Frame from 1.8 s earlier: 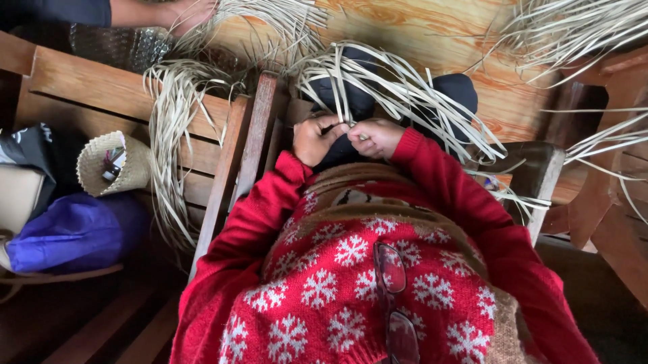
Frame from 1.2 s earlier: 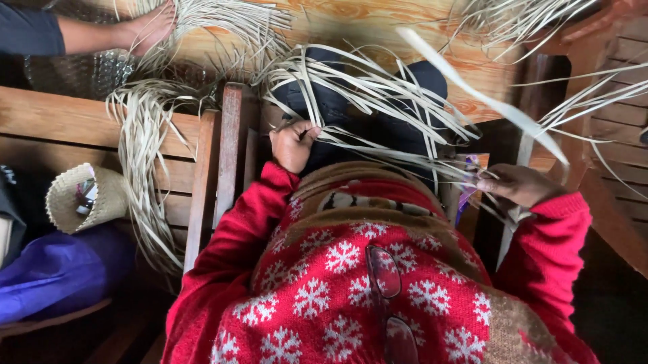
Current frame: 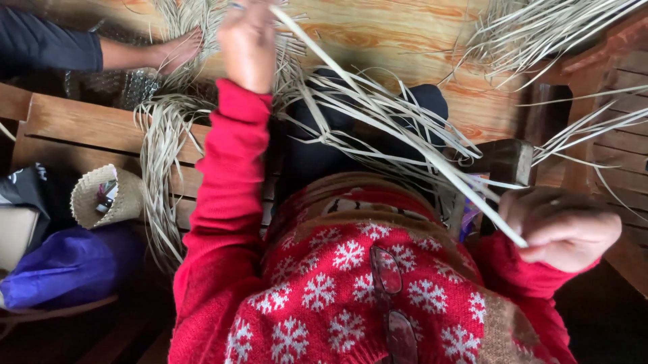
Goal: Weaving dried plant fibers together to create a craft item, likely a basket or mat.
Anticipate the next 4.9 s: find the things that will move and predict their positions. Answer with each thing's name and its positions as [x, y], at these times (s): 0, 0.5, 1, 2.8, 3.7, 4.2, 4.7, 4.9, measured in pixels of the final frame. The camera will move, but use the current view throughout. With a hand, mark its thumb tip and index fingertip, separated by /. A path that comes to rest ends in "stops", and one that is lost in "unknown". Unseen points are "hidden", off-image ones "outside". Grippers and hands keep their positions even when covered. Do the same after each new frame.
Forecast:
single dried palm strip: [395, 126] [388, 175] [411, 123] [343, 144] [281, 143] [343, 138] [344, 126] [327, 126]
left hand: [255, 21]/[269, 22] [341, 143]/[361, 145] [299, 111]/[304, 110] [318, 129]/[323, 128] [178, 128]/[178, 114] [327, 150]/[328, 155] [336, 130]/[335, 135] [303, 119]/[290, 126]
right hand: [516, 258]/[518, 242] [416, 184]/[413, 176] unknown

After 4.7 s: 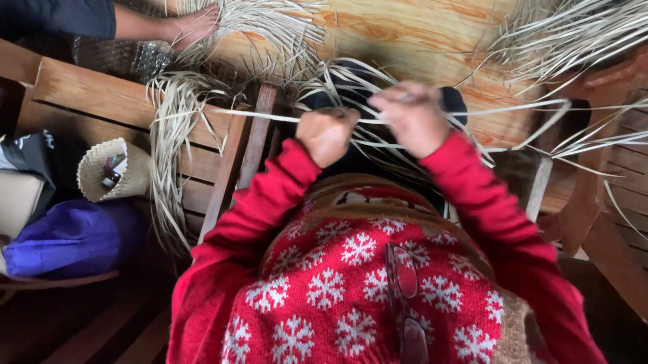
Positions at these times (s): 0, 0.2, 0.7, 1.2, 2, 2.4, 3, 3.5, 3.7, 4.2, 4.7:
small woven palm strip piece: [354, 136] [354, 136] [354, 136] [354, 136] [345, 127] stops
single dried palm strip: [364, 121] [346, 119] [260, 121] [250, 133] [258, 139] [258, 139] [249, 143] [244, 156] stops
left hand: [356, 124]/[354, 130] [323, 110]/[309, 116] [124, 116]/[124, 116] [83, 129]/[82, 139] [333, 135]/[336, 136] [329, 130]/[334, 129] [338, 139]/[338, 135] [336, 136]/[335, 134] [339, 138]/[338, 134] [338, 135]/[338, 131] [336, 139]/[337, 137]
right hand: [390, 106]/[393, 97] [369, 119]/[365, 117] [367, 124]/[368, 121] [355, 124]/[353, 124] [342, 132]/[341, 125] [341, 133]/[340, 128] [340, 133]/[338, 129] [337, 125]/[337, 121] [334, 131]/[338, 125] [342, 149]/[345, 144] [346, 147]/[352, 143]

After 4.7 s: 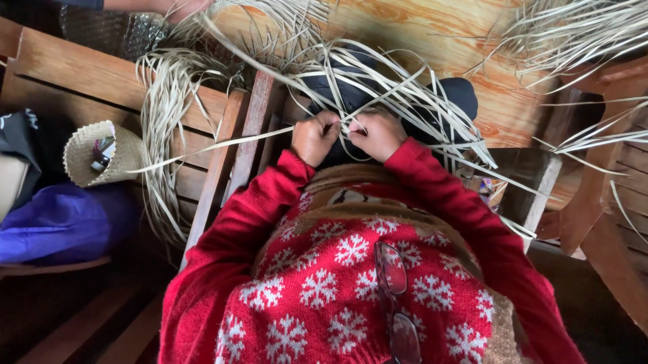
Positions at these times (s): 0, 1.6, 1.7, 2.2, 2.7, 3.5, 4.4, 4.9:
single dried palm strip: [243, 141] [242, 110] [240, 106] [243, 95] [249, 92] [248, 77] [254, 71] hidden

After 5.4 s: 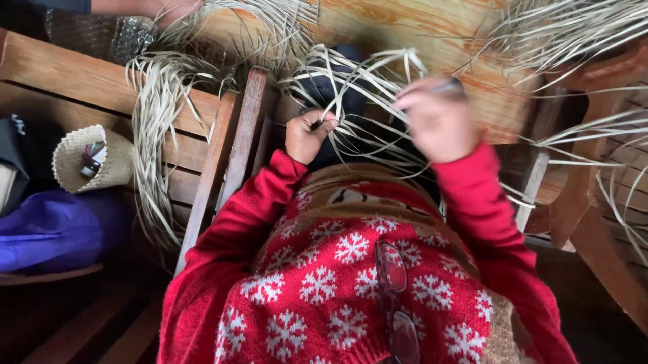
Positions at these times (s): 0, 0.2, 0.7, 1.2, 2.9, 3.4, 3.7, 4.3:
left hand: [338, 122]/[336, 119] [339, 120]/[335, 114] [340, 121]/[336, 115] [329, 111]/[330, 108] unknown
right hand: [431, 87]/[408, 92] [354, 126]/[348, 111] [351, 124]/[350, 121] [331, 134]/[342, 150] [341, 140]/[351, 151] [334, 145]/[345, 151] [339, 148]/[345, 144] [424, 186]/[414, 176]

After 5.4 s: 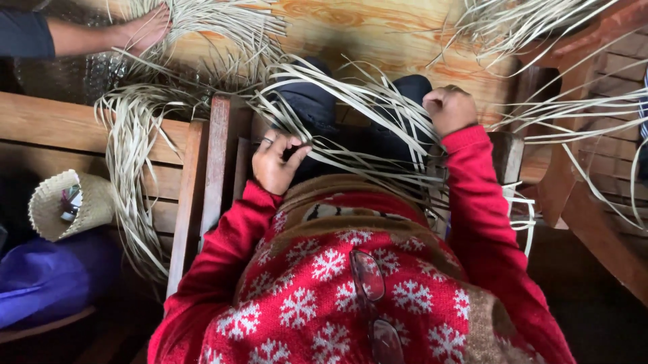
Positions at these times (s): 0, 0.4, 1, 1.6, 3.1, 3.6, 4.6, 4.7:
single dried palm strip: [429, 105] [421, 110] [475, 111] [400, 143] [237, 109] [235, 109] [208, 123] [206, 130]
left hand: [310, 149]/[298, 144] [323, 160]/[324, 142] [349, 114]/[362, 112] [391, 140]/[404, 116] [87, 96]/[75, 119] [80, 94]/[58, 87] [65, 110]/[63, 106] [63, 121]/[57, 119]
right hand: [425, 102]/[423, 98] [420, 111]/[421, 108] [576, 140]/[561, 146] [416, 139]/[409, 138] [375, 120]/[371, 111] [374, 115]/[370, 124] [330, 127]/[327, 130] [323, 131]/[319, 132]

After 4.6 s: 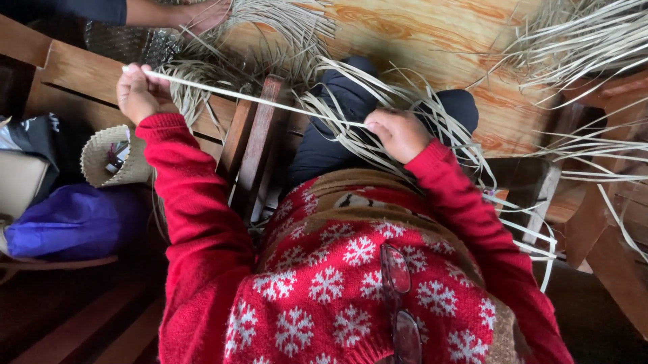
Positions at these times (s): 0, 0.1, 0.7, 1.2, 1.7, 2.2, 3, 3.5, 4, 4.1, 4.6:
single dried palm strip: [258, 100] [255, 107] [270, 130] [244, 122] [243, 111] [264, 68] hidden hidden hidden hidden hidden
left hand: [134, 68]/[134, 63] [130, 77]/[126, 74] [176, 96]/[160, 65] [343, 137]/[339, 133] [350, 130]/[349, 130] [305, 115]/[307, 101] [331, 126]/[316, 105] [295, 53]/[291, 35] [215, 14]/outside [200, 8]/outside outside
right hand: [372, 124]/[368, 126] [365, 126]/[360, 127] [364, 124]/[359, 128] [349, 131]/[350, 129] [357, 127]/[357, 123] [358, 131]/[361, 128] [357, 133]/[360, 130] [356, 133]/[363, 138] [362, 135]/[370, 142] stops

